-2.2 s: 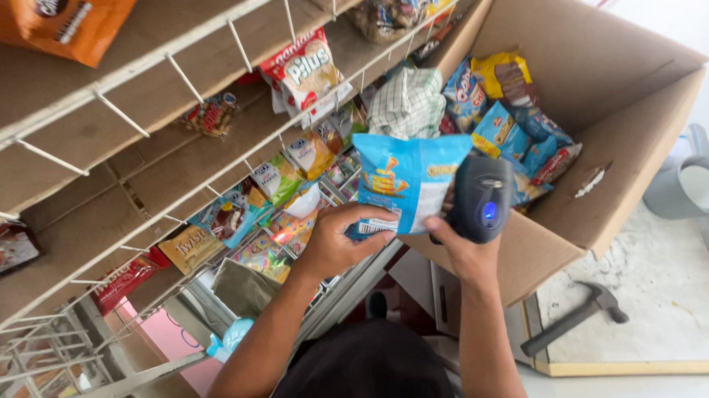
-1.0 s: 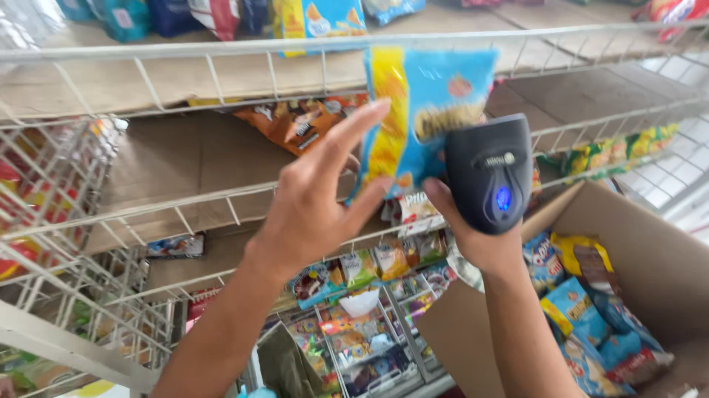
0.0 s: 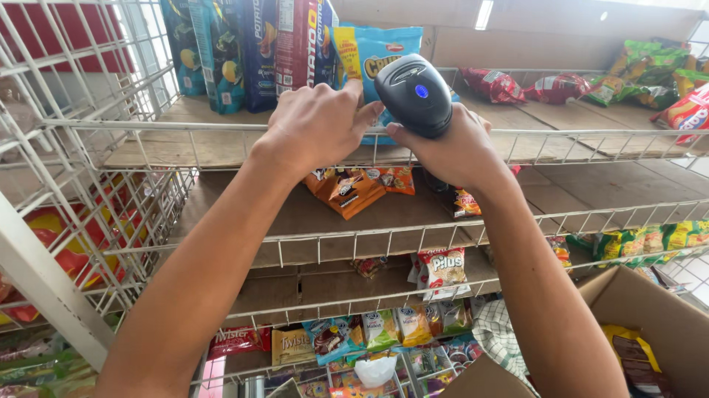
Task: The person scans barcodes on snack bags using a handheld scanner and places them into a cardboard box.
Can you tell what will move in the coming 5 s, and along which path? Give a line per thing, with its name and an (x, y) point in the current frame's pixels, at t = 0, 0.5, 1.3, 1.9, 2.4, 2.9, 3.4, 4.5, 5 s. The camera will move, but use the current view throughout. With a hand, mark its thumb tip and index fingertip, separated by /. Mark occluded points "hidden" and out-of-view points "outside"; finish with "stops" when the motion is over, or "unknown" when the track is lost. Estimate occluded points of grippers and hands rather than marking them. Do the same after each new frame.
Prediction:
black handheld barcode scanner: (414, 95) (487, 181) outside outside outside outside outside outside outside
blue and yellow Crunchy bag: (371, 69) (381, 104) hidden hidden hidden hidden hidden hidden hidden
blue and yellow Crunchy bag: (613, 393) (613, 393) (613, 393) (613, 393) (622, 358) (552, 336) (456, 345) outside outside
left hand: (378, 106)/(349, 102) (434, 201)/(424, 184) (597, 377)/(596, 360) outside/(593, 397) (611, 353)/(632, 350) (514, 334)/(531, 325) (415, 350)/(425, 333) outside/(383, 389) outside/(381, 397)
right hand: (391, 133)/(406, 120) (451, 207)/(462, 163) outside outside outside outside/(618, 360) (494, 389)/(485, 348) outside outside

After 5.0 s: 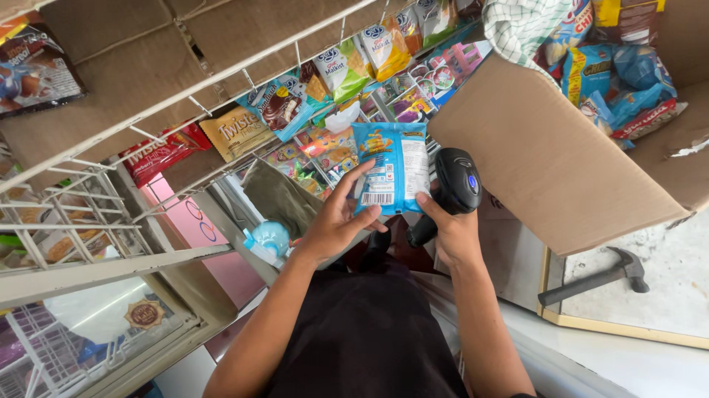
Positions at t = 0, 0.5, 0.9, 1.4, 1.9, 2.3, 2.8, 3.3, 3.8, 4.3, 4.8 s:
black handheld barcode scanner: (456, 182) (453, 189) (447, 194) (449, 197) (435, 218) (401, 242) (474, 190) (475, 176) (487, 139) hidden hidden
blue and yellow Crunchy bag: (391, 167) (387, 168) (386, 182) (380, 189) (376, 170) (381, 169) (390, 172) (424, 151) (421, 97) hidden hidden
left hand: (379, 208)/(374, 162) (381, 208)/(385, 185) (371, 203)/(378, 184) (375, 216)/(379, 191) (384, 213)/(384, 184) (390, 211)/(389, 183) (393, 222)/(393, 195) (407, 216)/(400, 173) (397, 140)/(394, 112) unknown
right hand: (421, 198)/(436, 182) (417, 202)/(428, 187) (413, 213)/(425, 199) (412, 214)/(425, 199) (412, 225)/(416, 224) (377, 260)/(383, 260) (444, 198)/(449, 188) (429, 184)/(447, 169) (435, 147)/(454, 123) unknown

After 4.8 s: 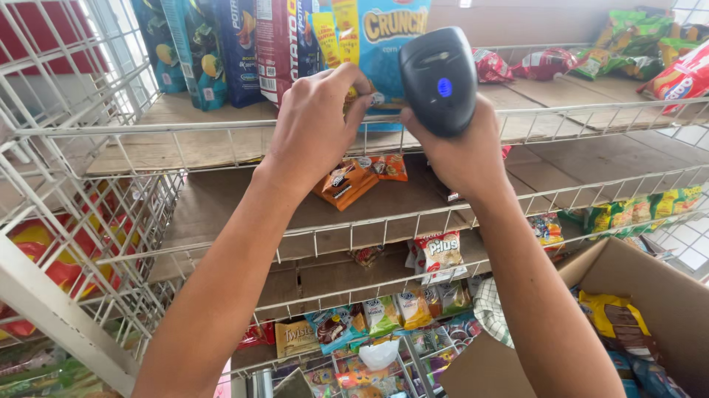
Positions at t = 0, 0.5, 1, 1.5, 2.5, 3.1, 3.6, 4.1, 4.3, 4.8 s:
black handheld barcode scanner: (439, 83) (420, 102) (484, 231) (677, 352) (652, 361) (698, 343) (620, 338) (535, 369) (529, 380) (548, 397)
blue and yellow Crunchy bag: (382, 46) (367, 63) (391, 125) stops
blue Oops cassava chips bag: (595, 382) (595, 382) (595, 382) (595, 382) outside (592, 324) (528, 325) (471, 353) (466, 354) (469, 345)
left hand: (370, 97)/(362, 90) (367, 107)/(351, 80) (445, 234)/(439, 213) (579, 349)/(584, 335) outside (562, 316)/(598, 310) (508, 352)/(523, 338) (449, 379)/(454, 337) (447, 380)/(454, 344) (451, 386)/(461, 361)
right hand: (408, 113)/(416, 100) (397, 130)/(409, 111) (478, 256)/(475, 208) (640, 369)/(646, 338) (662, 384)/(654, 356) (659, 354)/(675, 350) (570, 355)/(583, 329) (486, 375)/(502, 362) (488, 383)/(505, 364) (509, 394)/(523, 380)

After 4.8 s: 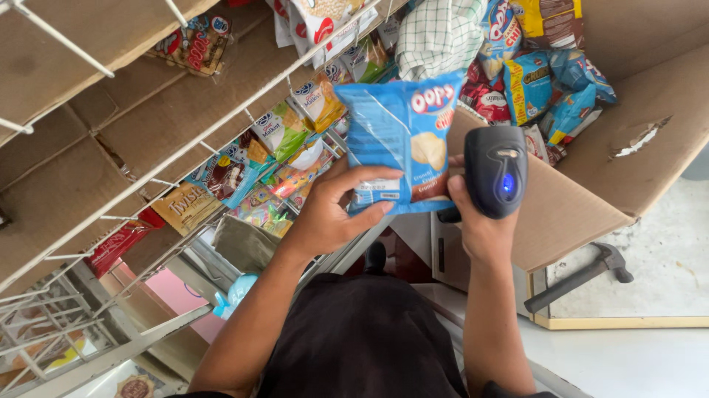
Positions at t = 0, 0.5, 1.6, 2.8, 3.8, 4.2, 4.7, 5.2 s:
black handheld barcode scanner: (494, 171) (447, 204) (550, 149) (585, 27) hidden hidden hidden (658, 69)
blue Oops cassava chips bag: (401, 144) (431, 73) (459, 141) outside hidden hidden hidden hidden
left hand: (390, 209)/(397, 177) (424, 152)/(431, 110) (427, 178)/(428, 163) (432, 43)/outside unknown
right hand: (452, 182)/(466, 161) (415, 220)/(427, 213) (482, 158)/(506, 136) (487, 65)/(528, 8) unknown

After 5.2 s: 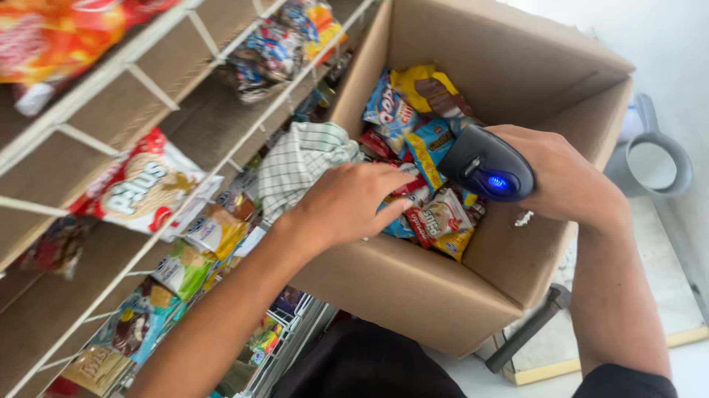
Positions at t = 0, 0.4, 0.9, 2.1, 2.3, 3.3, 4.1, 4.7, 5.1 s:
black handheld barcode scanner: (487, 165) (472, 200) (479, 191) (469, 187) (383, 257) (273, 379) (296, 375) (287, 382) outside
blue Oops cassava chips bag: (390, 111) (390, 111) (393, 108) (362, 203) (267, 269) outside outside outside outside
left hand: (407, 204)/(408, 180) (410, 188)/(403, 179) (399, 145)/(392, 132) (329, 231)/(344, 207) (271, 328)/(269, 236) outside/(171, 392) outside outside outside
right hand: (502, 197)/(473, 142) (490, 209)/(467, 178) (501, 195)/(473, 172) (420, 224)/(437, 123) (354, 287)/(355, 204) outside/(244, 379) outside/(275, 374) (254, 397)/(265, 373) outside

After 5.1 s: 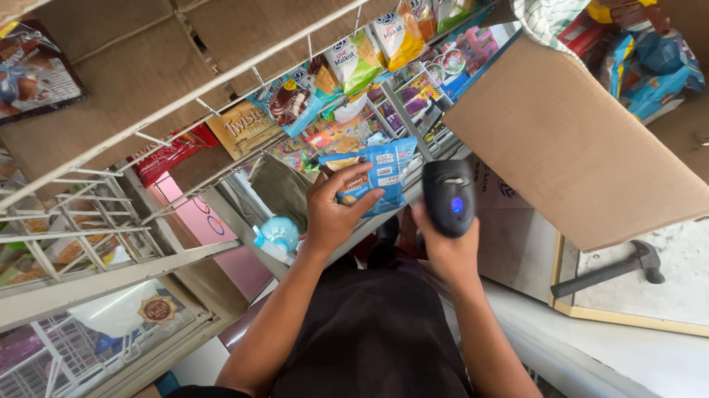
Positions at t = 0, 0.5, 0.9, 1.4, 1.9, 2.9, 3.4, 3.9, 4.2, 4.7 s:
black handheld barcode scanner: (449, 198) (405, 224) (460, 204) (541, 179) (704, 99) hidden hidden hidden outside (708, 95)
blue Oops cassava chips bag: (371, 177) (372, 172) (385, 184) (445, 183) (595, 29) hidden hidden hidden hidden hidden
left hand: (381, 192)/(368, 165) (382, 191)/(368, 163) (381, 194)/(362, 170) (437, 227)/(442, 231) (521, 142)/(589, 67) unknown
right hand: (420, 205)/(424, 199) (379, 239)/(387, 240) (421, 212)/(428, 204) (492, 201)/(491, 157) (567, 112)/(647, 41) unknown

